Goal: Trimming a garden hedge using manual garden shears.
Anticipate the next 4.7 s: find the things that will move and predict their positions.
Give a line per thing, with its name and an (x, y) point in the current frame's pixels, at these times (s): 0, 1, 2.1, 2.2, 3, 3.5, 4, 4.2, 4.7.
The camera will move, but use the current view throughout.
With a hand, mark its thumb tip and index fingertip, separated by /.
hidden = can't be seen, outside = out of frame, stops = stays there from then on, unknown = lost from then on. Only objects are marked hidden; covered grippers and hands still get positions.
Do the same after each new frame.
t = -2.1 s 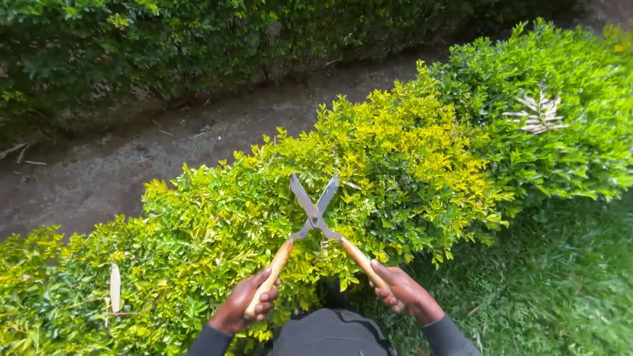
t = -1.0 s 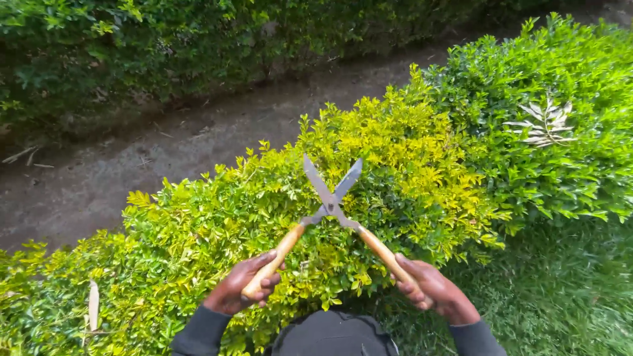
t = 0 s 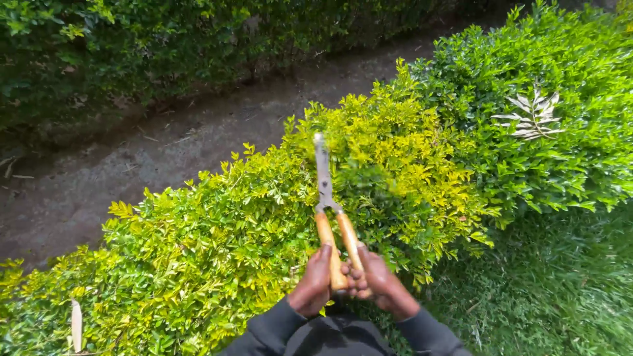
wooden-handled garden shears: (325, 188) (306, 165) (289, 209) (288, 210) (272, 232) (274, 288) (255, 273) (273, 317) (268, 312)
left hand: (327, 244)/(338, 255) (267, 200)/(277, 210) (255, 282)/(273, 284) (263, 271)/(279, 274) (305, 302)/(318, 299) outside outside outside outside
right hand: (358, 244)/(346, 268) (359, 194)/(355, 208) (363, 233)/(366, 251) (353, 233)/(354, 253) (335, 266)/(338, 286) (354, 282)/(367, 295) (326, 309)/(331, 328) (353, 332)/(362, 350) outside

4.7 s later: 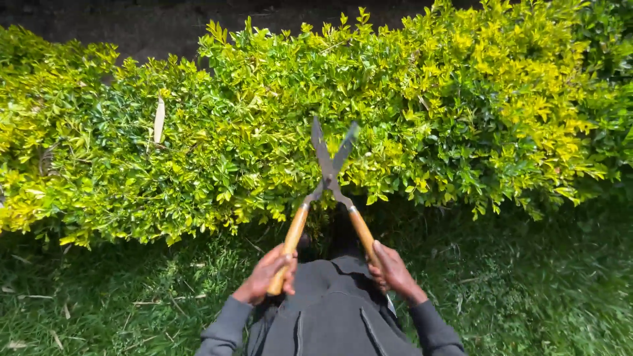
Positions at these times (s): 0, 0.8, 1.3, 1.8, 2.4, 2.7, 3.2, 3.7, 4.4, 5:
wooden-handled garden shears: (329, 179) (330, 192) (330, 231) (325, 235) (363, 224) (410, 229) (433, 237) (466, 231) (452, 226) (439, 204)
left hand: (292, 257)/(298, 255) (322, 263)/(325, 271) (303, 306)/(306, 313) (311, 309)/(317, 316) (338, 298)/(339, 304) (361, 290)/(360, 296) (381, 296)/(382, 302) (417, 293)/(418, 298) (392, 269)/(391, 280) (372, 228)/(370, 238)
right hand: (374, 243)/(369, 259) (362, 254)/(353, 271) (393, 271)/(396, 288) (384, 271)/(388, 289) (412, 279)/(408, 298) (458, 293)/(456, 308) (472, 310)/(459, 323) (488, 304)/(470, 317) (489, 297)/(471, 312) (469, 278)/(449, 297)

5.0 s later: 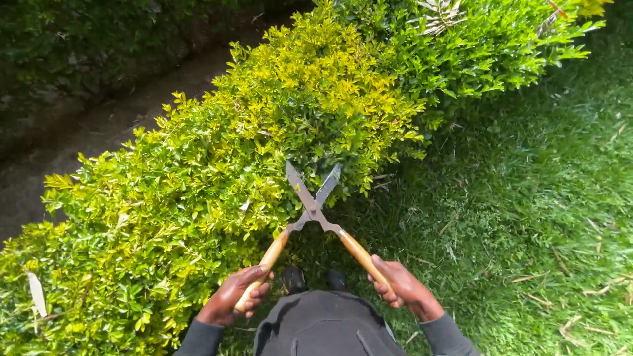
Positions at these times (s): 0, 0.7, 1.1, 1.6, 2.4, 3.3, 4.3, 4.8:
wooden-handled garden shears: (313, 212) (298, 176) (315, 205) (337, 187) (353, 170) (373, 160) (395, 151) (382, 137)
left hand: (267, 268)/(272, 278) (286, 241)/(282, 246) (253, 251)/(257, 261) (289, 242)/(295, 251) (312, 222)/(316, 233) (329, 211)/(334, 221) (385, 207)/(388, 217) (390, 198)/(391, 203)
right hand: (372, 255)/(372, 280) (328, 236)/(320, 255) (369, 267)/(360, 289) (374, 254)/(361, 276) (403, 226)/(394, 246) (419, 220)/(410, 242) (415, 215)/(401, 232) (406, 195)/(394, 215)

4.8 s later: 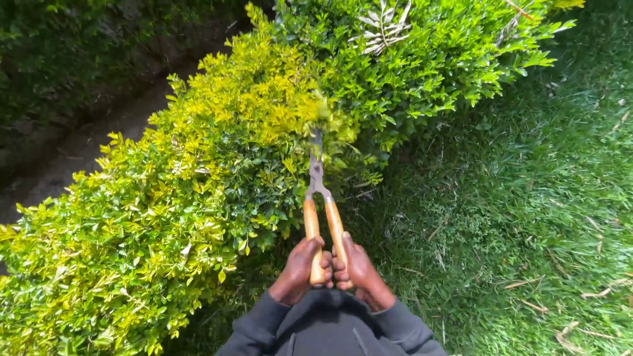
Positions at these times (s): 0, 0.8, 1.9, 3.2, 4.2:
wooden-handled garden shears: (316, 172) (319, 183) (300, 180) (279, 185) (264, 173)
left hand: (321, 241)/(323, 247) (278, 244)/(287, 253) (283, 262)/(292, 266) (257, 255)/(263, 260) (228, 240)/(237, 248)
right hand: (347, 232)/(335, 253) (384, 228)/(381, 250) (369, 224)/(369, 246) (353, 221)/(353, 245) (344, 215)/(341, 238)

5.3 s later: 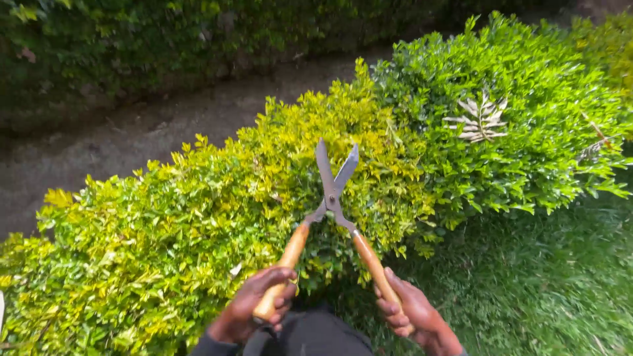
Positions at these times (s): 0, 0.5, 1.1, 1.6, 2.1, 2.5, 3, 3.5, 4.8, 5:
wooden-handled garden shears: (331, 201) (285, 185) (334, 181) (342, 159) (362, 170) (408, 201) (392, 168) (375, 174) (389, 183) (372, 161)
left hand: (290, 272)/(296, 277) (302, 251)/(311, 261) (281, 219)/(290, 229) (307, 225)/(315, 232) (376, 240)/(377, 244) (350, 245)/(350, 254) (383, 247)/(382, 251) (378, 232)/(376, 238) (349, 232)/(359, 237) (342, 205)/(348, 210)
right hand: (387, 270)/(377, 293) (321, 246)/(318, 273) (388, 243)/(378, 259) (394, 225)/(382, 244) (390, 234)/(386, 262) (476, 264)/(472, 287) (436, 235)/(426, 255) (406, 238)/(397, 255) (447, 223)/(443, 241) (422, 196)/(421, 210)

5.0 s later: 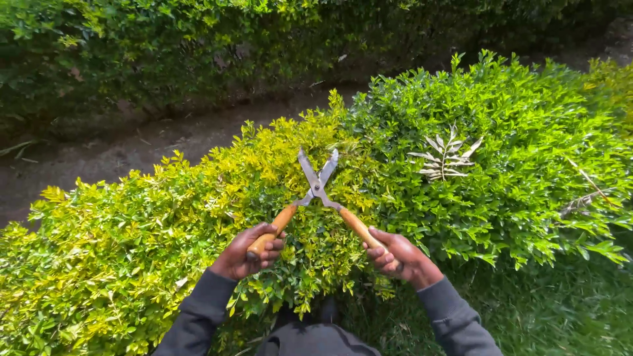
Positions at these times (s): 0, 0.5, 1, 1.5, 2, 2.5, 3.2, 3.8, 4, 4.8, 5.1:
wooden-handled garden shears: (316, 189) (309, 173) (309, 171) (320, 170) (325, 164) (309, 155) (302, 161) (320, 182) (335, 184) (341, 196) (367, 215)
left hand: (275, 229)/(282, 235) (265, 210)/(273, 217) (248, 196)/(255, 204) (264, 200)/(271, 211) (285, 197)/(291, 207) (260, 202)/(271, 208) (248, 196)/(259, 205) (248, 211)/(258, 222) (280, 223)/(289, 226) (314, 256)/(308, 261) (280, 254)/(289, 255)
right hand: (371, 231)/(368, 245) (365, 218)/(361, 234) (370, 220)/(365, 234) (377, 225)/(370, 245) (360, 230)/(351, 245) (362, 214)/(354, 231) (353, 214)/(346, 229) (368, 246)/(361, 266) (361, 248)/(348, 262) (339, 258)/(325, 270) (383, 306)/(367, 323)

